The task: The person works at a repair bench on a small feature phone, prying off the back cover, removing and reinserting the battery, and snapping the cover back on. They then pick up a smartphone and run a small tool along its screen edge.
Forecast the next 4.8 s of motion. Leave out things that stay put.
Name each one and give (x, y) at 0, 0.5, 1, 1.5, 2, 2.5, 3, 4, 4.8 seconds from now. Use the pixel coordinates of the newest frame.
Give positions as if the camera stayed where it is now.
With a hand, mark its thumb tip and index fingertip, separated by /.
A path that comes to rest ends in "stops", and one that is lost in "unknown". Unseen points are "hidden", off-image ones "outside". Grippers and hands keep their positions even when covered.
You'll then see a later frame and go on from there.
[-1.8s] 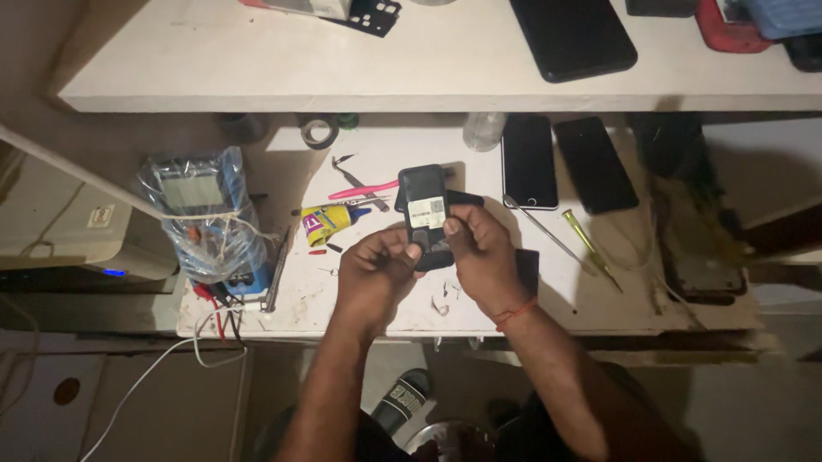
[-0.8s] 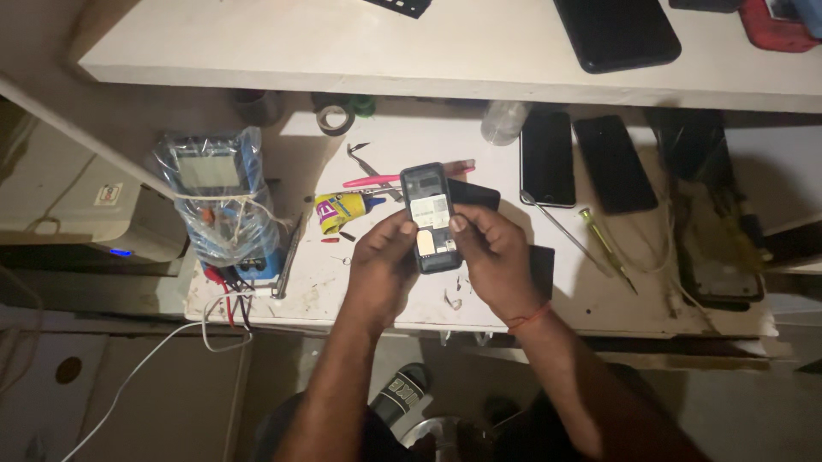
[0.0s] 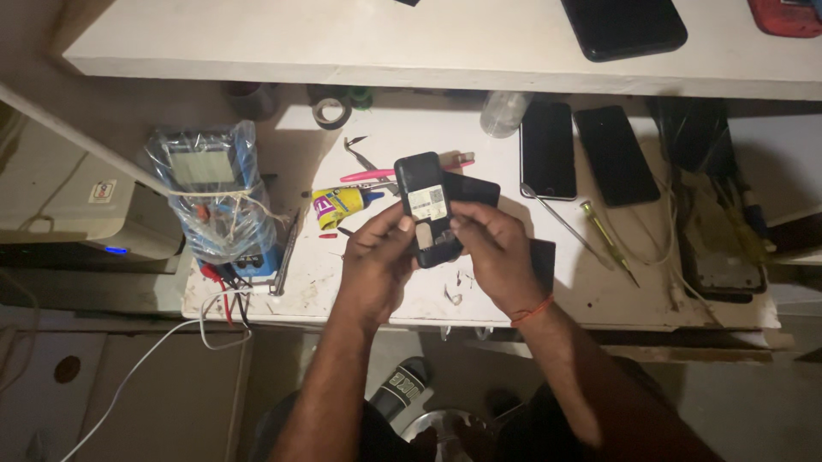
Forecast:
black keypad feature phone: (428, 209) (426, 217) (411, 206) (418, 203) (443, 206) (444, 207) (444, 213) (443, 213) (444, 206)
black phone battery: (542, 263) (542, 263) (539, 260) (514, 191) (446, 229) (446, 229) (440, 223) (442, 226) hidden
left hand: (409, 222)/(424, 201) (412, 219)/(430, 210) (391, 204)/(412, 197) (430, 258)/(422, 189) (431, 263)/(441, 202) (432, 262)/(440, 200) (436, 248)/(439, 207) (436, 240)/(440, 205) (435, 234)/(436, 206)
right hand: (458, 224)/(443, 210) (453, 230)/(443, 215) (534, 293)/(541, 236) (547, 209)/(547, 170) (468, 217)/(470, 197) (463, 218)/(457, 200) (455, 224)/(447, 193) (464, 208)/(459, 193) (444, 233)/(442, 209)

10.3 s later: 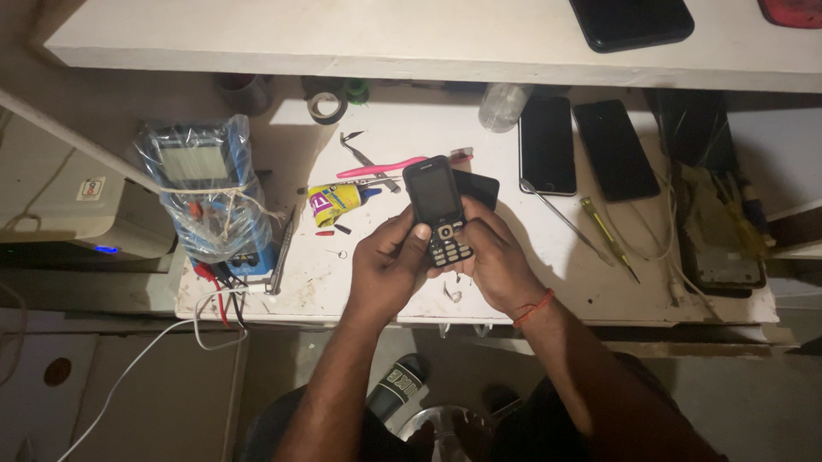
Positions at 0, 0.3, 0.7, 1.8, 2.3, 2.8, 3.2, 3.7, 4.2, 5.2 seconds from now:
black keypad feature phone: (438, 212) (438, 213) (438, 213) (438, 213) (438, 211) (437, 213) (437, 213) (436, 213) (382, 217) (363, 237)
black phone back cover: (466, 187) (466, 187) (466, 187) (466, 187) (466, 187) (466, 187) (466, 187) (466, 187) (452, 185) (453, 199)
left hand: (426, 229)/(429, 201) (426, 228)/(430, 202) (426, 228)/(429, 202) (425, 230)/(430, 203) (425, 229)/(431, 202) (426, 229)/(430, 201) (427, 229)/(429, 202) (426, 229)/(431, 203) (368, 205)/(386, 197) (311, 211)/(378, 231)
right hand: (462, 228)/(433, 203) (463, 226)/(432, 203) (461, 227)/(432, 204) (464, 225)/(431, 202) (461, 223)/(430, 203) (461, 226)/(430, 204) (462, 224)/(430, 204) (464, 231)/(438, 202) (463, 210)/(464, 186) (466, 213)/(464, 190)

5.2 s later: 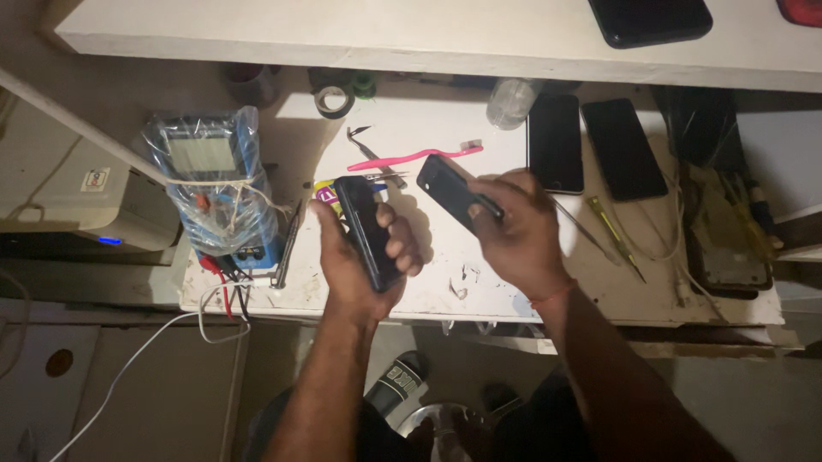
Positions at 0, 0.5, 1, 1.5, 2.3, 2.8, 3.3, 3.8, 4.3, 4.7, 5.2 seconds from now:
black keypad feature phone: (367, 232) (383, 234) (387, 233) (391, 233) (396, 230) (439, 196) (422, 227) (442, 268) (447, 201) (469, 185) (460, 174)
black phone back cover: (459, 195) (402, 219) (396, 222) (394, 229) (398, 229) (439, 196) (422, 227) (442, 268) (447, 201) (468, 186) (459, 174)
left hand: (315, 205)/(382, 226) (342, 201)/(404, 181) (408, 220)/(412, 177) (411, 219)/(418, 181) (381, 205)/(420, 183) (436, 226)/(445, 205) (391, 205)/(412, 200) (420, 219)/(433, 218) (448, 231)/(444, 197) (448, 231)/(455, 208) (438, 221)/(426, 200)
right hand: (472, 210)/(471, 186) (439, 233)/(438, 219) (423, 251)/(422, 221) (409, 275)/(410, 225) (424, 249)/(419, 252) (467, 205)/(451, 233) (443, 230)/(449, 258) (453, 222)/(454, 244) (462, 209)/(455, 210) (473, 197)/(467, 203) (457, 213)/(459, 181)

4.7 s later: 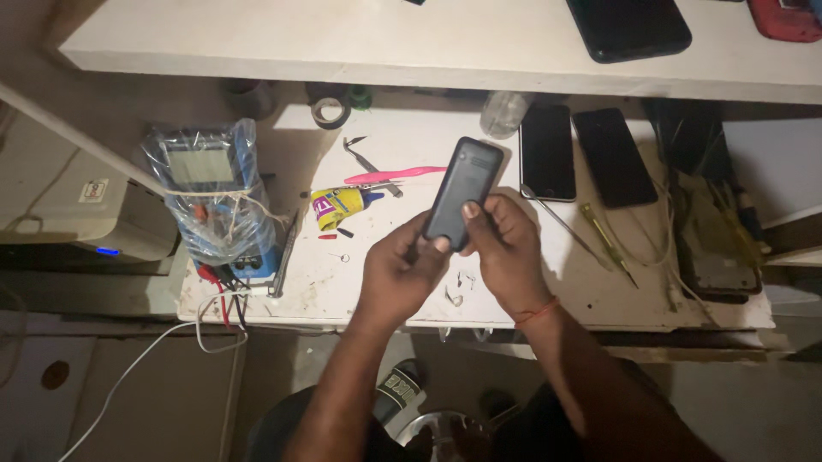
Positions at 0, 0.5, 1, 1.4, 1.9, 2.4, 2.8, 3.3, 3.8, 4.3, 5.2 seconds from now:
black keypad feature phone: (462, 195) (466, 183) (422, 207) (429, 211) (432, 213) (435, 218) (438, 218) (433, 215) (470, 197) (497, 187) (507, 180)
left hand: (443, 240)/(449, 217) (432, 230)/(420, 210) (416, 224)/(422, 219) (433, 243)/(426, 199) (428, 251)/(422, 190) (426, 254)/(421, 195) (426, 253)/(426, 196) (427, 254)/(423, 195) (441, 236)/(425, 189) (445, 241)/(442, 237) (465, 242)/(440, 247)
right hand: (467, 207)/(462, 212) (452, 223)/(452, 191) (437, 230)/(437, 215) (447, 230)/(447, 221) (453, 234)/(441, 215) (452, 239)/(439, 220) (451, 238)/(442, 222) (452, 239)/(442, 220) (497, 211)/(488, 196) (483, 197)/(487, 185) (506, 182)/(549, 172)

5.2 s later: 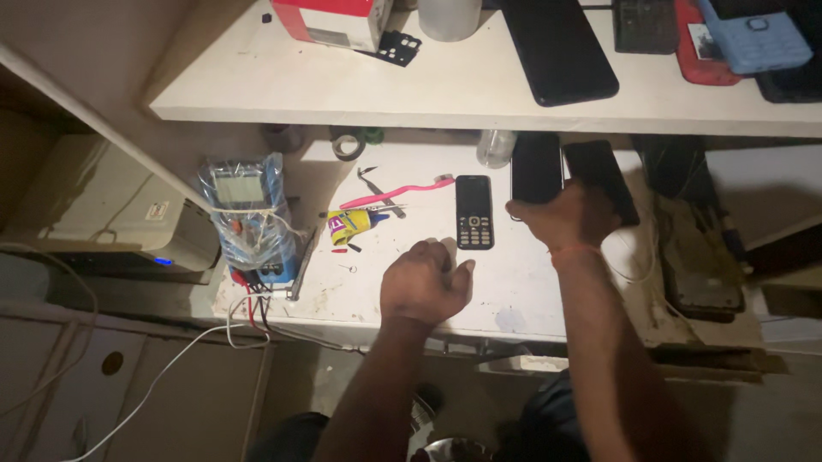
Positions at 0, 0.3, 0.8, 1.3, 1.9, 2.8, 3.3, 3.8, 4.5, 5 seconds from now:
silver-edged black smartphone: (536, 171) (537, 176) (562, 169) (502, 232) (457, 256) (423, 264) (407, 268) (407, 264) (441, 270) (426, 266)
thin metal pry tool: (552, 250) (552, 250) (552, 250) (552, 250) (552, 250) (552, 250) (552, 250) (552, 250) (530, 238) (538, 265)
left hand: (467, 264)/(445, 269) (467, 266)/(443, 269) (467, 267)/(441, 269) (453, 252)/(449, 249) (437, 236)/(443, 224) (413, 228)/(422, 221) (366, 222)/(420, 212) (391, 220)/(420, 220) (414, 232)/(463, 231) (383, 234)/(443, 216)
right hand: (508, 211)/(551, 202) (530, 190)/(564, 187) (608, 173)/(614, 167) (552, 234)/(547, 228) (497, 268)/(493, 247) (465, 267)/(453, 261) (441, 331)/(449, 288) (500, 280)/(507, 266) (534, 256)/(531, 259) (505, 287)/(506, 276)

